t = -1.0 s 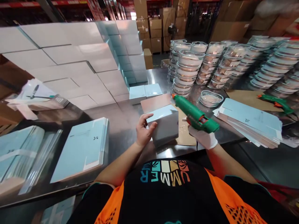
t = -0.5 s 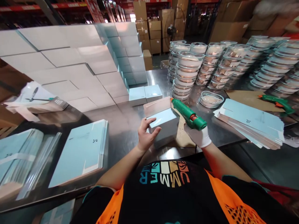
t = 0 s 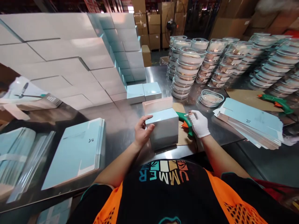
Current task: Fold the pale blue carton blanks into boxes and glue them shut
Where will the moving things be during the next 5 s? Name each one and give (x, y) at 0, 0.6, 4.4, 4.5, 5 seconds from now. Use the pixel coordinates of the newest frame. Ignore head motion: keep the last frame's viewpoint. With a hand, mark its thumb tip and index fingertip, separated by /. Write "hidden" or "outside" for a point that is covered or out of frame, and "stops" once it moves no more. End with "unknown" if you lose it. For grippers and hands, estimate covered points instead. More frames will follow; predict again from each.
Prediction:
green hot glue gun: (186, 121) (185, 118) (201, 106) (203, 109) (180, 111)
pale blue carton box: (163, 126) (159, 127) (132, 88) stops
right hand: (187, 112)/(186, 112) (168, 128)/(168, 121) (196, 120)/(199, 113) (193, 120)/(192, 117) (177, 122)/(181, 124)

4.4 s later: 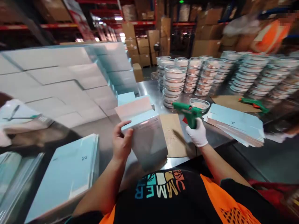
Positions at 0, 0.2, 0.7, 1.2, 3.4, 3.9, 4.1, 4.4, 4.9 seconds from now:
green hot glue gun: (188, 112) (188, 114) (168, 118) (175, 128) (170, 128) (170, 128) (173, 127) (175, 127) (177, 124)
pale blue carton box: hidden (149, 134) (148, 132) (151, 136) (150, 132) (146, 140) (141, 137) (146, 136) (153, 135)
round lidded glass container: (199, 105) (199, 105) (199, 105) (199, 105) (151, 125) hidden hidden hidden hidden
right hand: (185, 125)/(187, 119) (181, 125)/(180, 122) (165, 128)/(169, 130) (175, 118)/(177, 124) (170, 122)/(172, 106) (153, 126)/(155, 117) unknown

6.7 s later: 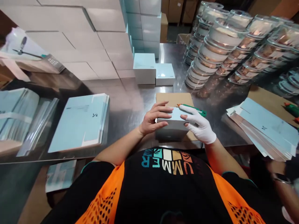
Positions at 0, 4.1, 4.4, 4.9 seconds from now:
green hot glue gun: (199, 112) (233, 109) (179, 113) (205, 101)
pale blue carton box: (172, 124) (174, 67) stops
pale blue carton box: hidden (158, 121) (165, 119) (164, 121)
left hand: (167, 125)/(170, 119) (146, 112)/(142, 102) (164, 116)/(158, 103) (156, 110)/(151, 98)
right hand: (184, 124)/(180, 119) (208, 121)/(212, 120) (179, 124)/(177, 120) (196, 106)/(192, 110)

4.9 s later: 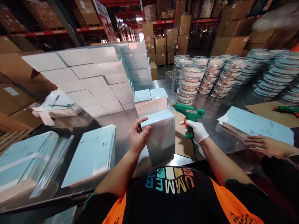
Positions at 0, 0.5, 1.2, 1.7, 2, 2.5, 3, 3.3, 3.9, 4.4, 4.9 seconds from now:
green hot glue gun: (189, 114) (189, 134) (189, 134) (189, 134) (189, 134) (189, 134) (189, 134) (189, 134) (189, 134) (189, 134) (183, 127)
pale blue carton box: (159, 134) (166, 134) (155, 123) (155, 117) (158, 114) (196, 103) (194, 100) (168, 119) (167, 135) (162, 136) (154, 130)
round lidded glass container: (193, 72) (193, 72) (193, 72) (192, 72) (197, 74) (218, 105) (233, 95) (212, 105) (165, 131) hidden hidden
stack of lidded glass containers: (189, 86) (189, 86) (189, 86) (189, 86) (195, 90) (213, 122) (207, 120) stops
left hand: (150, 126)/(147, 119) (158, 125)/(156, 121) (155, 132)/(153, 110) (146, 125)/(140, 118) (151, 128)/(143, 120) (184, 120)/(185, 120) (187, 123)/(188, 118) (161, 136)/(154, 123) (160, 148)/(154, 135) (157, 145)/(152, 135) (146, 137)/(143, 130)
right hand: (183, 120)/(182, 124) (175, 114)/(171, 109) (161, 118)/(155, 106) (197, 71)/(198, 74) (205, 64)/(200, 72) (212, 108)/(210, 109) (243, 101)/(240, 94) (233, 97)/(229, 99) (184, 143)/(183, 121) (172, 126)/(173, 116) (183, 136)/(186, 125)

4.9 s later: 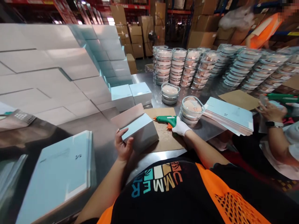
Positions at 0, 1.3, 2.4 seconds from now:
pale blue carton box: (139, 129) (132, 130) (135, 136)
left hand: (130, 139)/(125, 132) (130, 136)/(126, 129) (136, 142)/(138, 134)

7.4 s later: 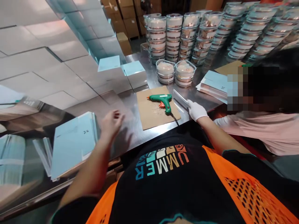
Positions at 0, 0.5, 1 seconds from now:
translucent glue stick: (182, 99) (181, 104) (172, 103)
left hand: (124, 115)/(119, 112) (168, 110)/(164, 103) unknown
right hand: (188, 107)/(186, 101) (188, 112)/(186, 107) (184, 116)/(180, 107)

